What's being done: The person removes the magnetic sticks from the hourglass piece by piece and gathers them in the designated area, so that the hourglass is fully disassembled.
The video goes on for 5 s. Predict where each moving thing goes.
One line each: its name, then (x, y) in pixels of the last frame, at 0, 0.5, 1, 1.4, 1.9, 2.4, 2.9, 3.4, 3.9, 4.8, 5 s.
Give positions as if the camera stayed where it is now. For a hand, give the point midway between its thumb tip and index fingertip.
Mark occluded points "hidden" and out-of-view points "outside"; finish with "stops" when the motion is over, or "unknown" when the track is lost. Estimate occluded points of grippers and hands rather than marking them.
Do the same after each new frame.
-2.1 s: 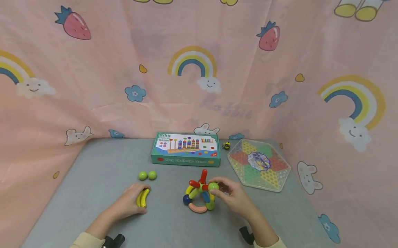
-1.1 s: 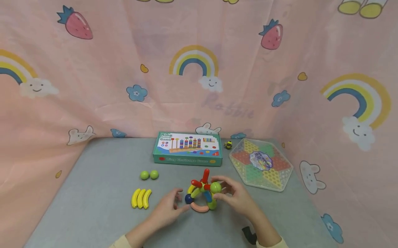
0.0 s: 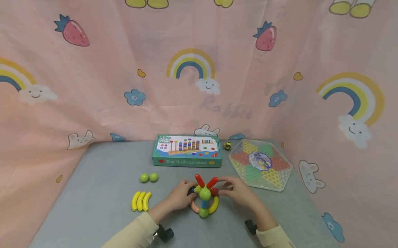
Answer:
green magnetic ball: (205, 194) (205, 194) (198, 188) (196, 185) (181, 176) (166, 173) (162, 177) stops
left hand: (203, 189) (195, 184) (210, 186) (208, 185) (193, 175) (174, 173) (172, 177) (185, 178) (201, 195) (204, 198) (203, 198)
right hand: (222, 185) (216, 194) (217, 197) (217, 198) (217, 199) (217, 199) (216, 199) (217, 198) (219, 189) (216, 183) (217, 182)

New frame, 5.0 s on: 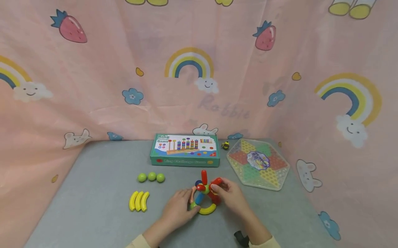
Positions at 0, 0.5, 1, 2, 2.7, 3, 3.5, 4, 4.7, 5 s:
magnetic hourglass structure with ring base: (204, 199) (204, 199) (200, 201) (198, 202) stops
red magnetic stick: (216, 183) (227, 182) (236, 192) (236, 203) stops
red magnetic stick: (204, 177) (204, 177) (203, 180) (203, 182) (204, 183) (204, 183) (204, 182) (209, 181) (237, 188) (243, 195)
red magnetic stick: (200, 187) (199, 188) (193, 186) stops
green magnetic ball: (206, 189) (205, 190) (200, 191) (199, 193) stops
blue magnetic stick: (200, 198) (197, 198) (192, 196) (190, 196) (189, 194) stops
left hand: (202, 198) (201, 197) (197, 194) (195, 195) (194, 194) (194, 195) (194, 195) (192, 198) (194, 196) (193, 193)
right hand: (216, 182) (231, 178) (240, 188) (237, 184) (212, 180) (209, 180) (208, 178) (213, 177) (240, 181) (246, 190)

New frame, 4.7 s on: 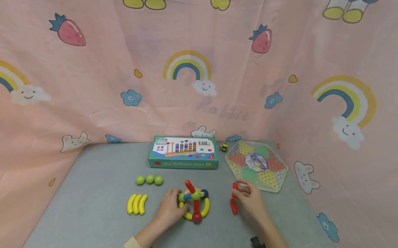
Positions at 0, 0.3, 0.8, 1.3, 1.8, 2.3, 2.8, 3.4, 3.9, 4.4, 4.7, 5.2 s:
red magnetic stick: (235, 189) (240, 197) (239, 202) (238, 205) stops
red magnetic stick: (190, 187) (190, 186) (189, 184) (189, 184) (190, 184) (192, 185) (193, 185) (193, 185) (197, 185) (200, 182) (212, 184) (242, 195)
light green magnetic stick: (201, 194) (201, 196) (201, 196) (201, 196) (200, 199) (200, 202) stops
left hand: (192, 198) (191, 195) (189, 194) (201, 198) (198, 195) (199, 198) (200, 199) (195, 204) (194, 204) stops
right hand: (238, 183) (244, 192) (242, 198) (244, 191) (238, 180) (217, 177) (199, 182) (198, 182) (202, 182) (206, 179) (217, 179) (246, 189)

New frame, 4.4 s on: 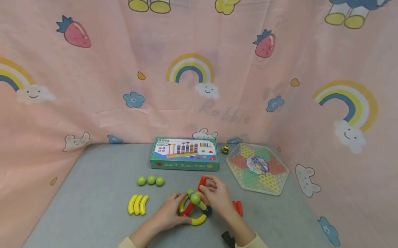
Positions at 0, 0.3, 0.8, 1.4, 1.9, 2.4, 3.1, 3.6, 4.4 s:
red magnetic stick: (202, 183) (214, 186) (244, 197) (246, 208) stops
green magnetic ball: (195, 198) (195, 198) (195, 198) (195, 198) (195, 198) (195, 198) (195, 200) (196, 200) (192, 190)
left hand: (196, 206) (194, 207) (193, 207) (193, 207) (194, 204) (205, 197) (206, 202) (207, 202) (203, 191)
right hand: (207, 180) (219, 181) (247, 192) (250, 204) (249, 193) (222, 193) (207, 208) stops

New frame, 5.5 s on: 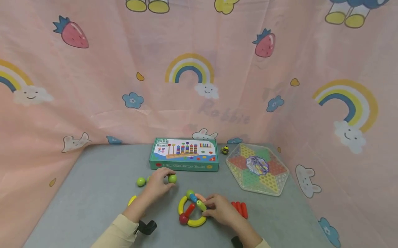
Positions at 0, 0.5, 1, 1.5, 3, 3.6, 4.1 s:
light green magnetic stick: (201, 205) (201, 205) (202, 205) (201, 205) (210, 191) (229, 192) (246, 199)
left hand: (181, 178) (178, 180) (182, 178) (188, 207) (197, 208) (194, 201) (191, 200)
right hand: (207, 208) (207, 208) (206, 209) (207, 210) (213, 191) (233, 189) (251, 196)

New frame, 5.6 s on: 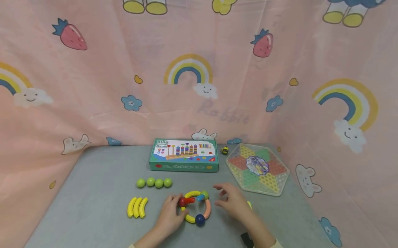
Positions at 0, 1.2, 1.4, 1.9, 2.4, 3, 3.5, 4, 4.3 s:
blue magnetic stick: (201, 197) (199, 194) (203, 190) (223, 191) (239, 194) (250, 201) (253, 205) (254, 210) hidden
right hand: (219, 194) (202, 196) (205, 191) (225, 188) (241, 190) (253, 198) (257, 204) (256, 196) (238, 193)

